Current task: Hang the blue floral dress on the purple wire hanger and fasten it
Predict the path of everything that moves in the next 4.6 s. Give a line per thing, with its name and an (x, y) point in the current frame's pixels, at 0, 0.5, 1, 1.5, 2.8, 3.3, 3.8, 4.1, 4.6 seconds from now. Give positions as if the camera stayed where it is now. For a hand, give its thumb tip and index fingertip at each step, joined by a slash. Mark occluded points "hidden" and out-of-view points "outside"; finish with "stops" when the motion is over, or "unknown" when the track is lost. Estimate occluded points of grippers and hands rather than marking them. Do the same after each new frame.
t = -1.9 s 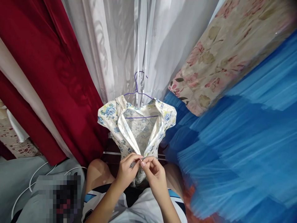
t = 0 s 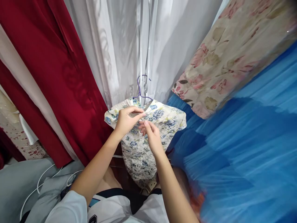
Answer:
blue floral dress: (142, 139) (139, 131) (140, 137) (145, 137) (146, 155) (145, 183) (173, 195) (164, 193) (153, 151)
left hand: (144, 114)/(144, 112) (129, 101)/(131, 102) (139, 108)/(138, 108) (105, 114)/(101, 115) (134, 137)/(135, 135) (141, 165)/(143, 169) (164, 207)/(159, 190) (144, 181)/(144, 173) (130, 159)/(129, 163)
right hand: (146, 122)/(141, 127) (142, 119)/(140, 125) (142, 110)/(141, 117) (139, 134)/(141, 140) (151, 166)/(151, 166) (145, 178)/(141, 179) (181, 173)/(177, 175) (180, 167)/(182, 169) (167, 111)/(169, 116)

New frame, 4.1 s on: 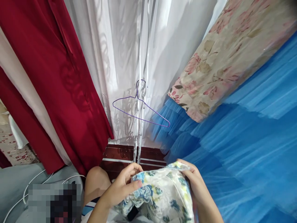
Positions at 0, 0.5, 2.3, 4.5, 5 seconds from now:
blue floral dress: (162, 195) (151, 153) (138, 145) (137, 149) (128, 139)
purple wire hanger: (139, 108) (139, 108) (137, 102) (156, 107) (147, 94)
left hand: (143, 184)/(143, 175) (129, 162)/(128, 166) (114, 102)/(111, 107) (106, 150)/(120, 148) (120, 167)/(120, 160)
right hand: (178, 169)/(179, 171) (164, 114)/(166, 119) unknown

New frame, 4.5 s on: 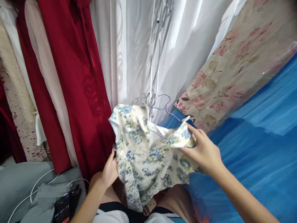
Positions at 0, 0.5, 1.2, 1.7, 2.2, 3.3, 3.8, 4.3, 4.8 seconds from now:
blue floral dress: (146, 155) (137, 144) (146, 150) (147, 161) (146, 157) (155, 155) (155, 153) stops
purple wire hanger: (165, 116) (155, 105) (157, 106) (156, 115) (162, 114) stops
left hand: (117, 153)/(129, 152) (128, 171)/(128, 165) (141, 182)/(141, 177) (140, 192)/(139, 189) unknown
right hand: (179, 145)/(184, 124) (171, 128)/(174, 111) (176, 125)/(177, 109) (174, 138)/(175, 123) (149, 165)/(151, 169) (160, 175)/(165, 188) (160, 176)/(164, 184) (158, 174)/(163, 183) (161, 175)/(168, 185)

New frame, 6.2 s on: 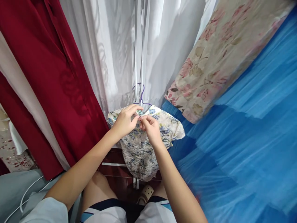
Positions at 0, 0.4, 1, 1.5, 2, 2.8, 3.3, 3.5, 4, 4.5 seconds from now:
blue floral dress: (142, 141) (141, 142) (143, 144) (150, 142) (149, 140) (150, 174) (145, 187) (148, 186) (158, 187) (148, 169)
left hand: (137, 116)/(144, 113) (133, 112)/(138, 111) (108, 117)/(112, 119) (115, 125)/(119, 128) (117, 137)/(120, 140) (158, 154)/(157, 154) (137, 181)/(145, 181) (143, 200)/(147, 194) (128, 181)/(126, 183) (113, 150)/(114, 152)
right hand: (141, 117)/(140, 122) (140, 119)/(141, 124) (138, 135)/(141, 140) (142, 136)/(145, 142) (144, 140)/(147, 146) (147, 177)/(143, 167) (145, 183)/(143, 179) (155, 183)/(149, 179) (177, 175)/(176, 170) (166, 147)/(166, 145)

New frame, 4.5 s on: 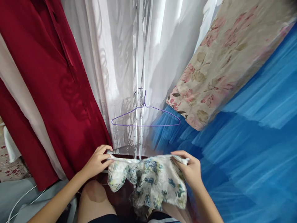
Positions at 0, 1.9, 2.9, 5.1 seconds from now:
blue floral dress: (151, 183) (143, 153) (138, 153) hidden
purple wire hanger: (145, 115) (146, 111) (141, 110) (137, 113)
left hand: (112, 159)/(113, 161) (128, 118)/(129, 118) (107, 127)/(109, 125) unknown
right hand: (171, 157)/(170, 155) (176, 125)/(178, 119) unknown

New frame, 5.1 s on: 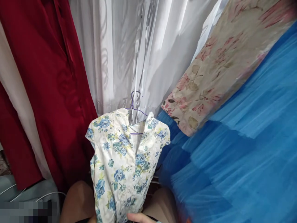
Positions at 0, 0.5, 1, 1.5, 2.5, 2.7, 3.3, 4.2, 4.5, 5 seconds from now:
blue floral dress: hidden (120, 164) (123, 164) (121, 160) (128, 153) (128, 154) (127, 155) (130, 154) (127, 154) (125, 149)

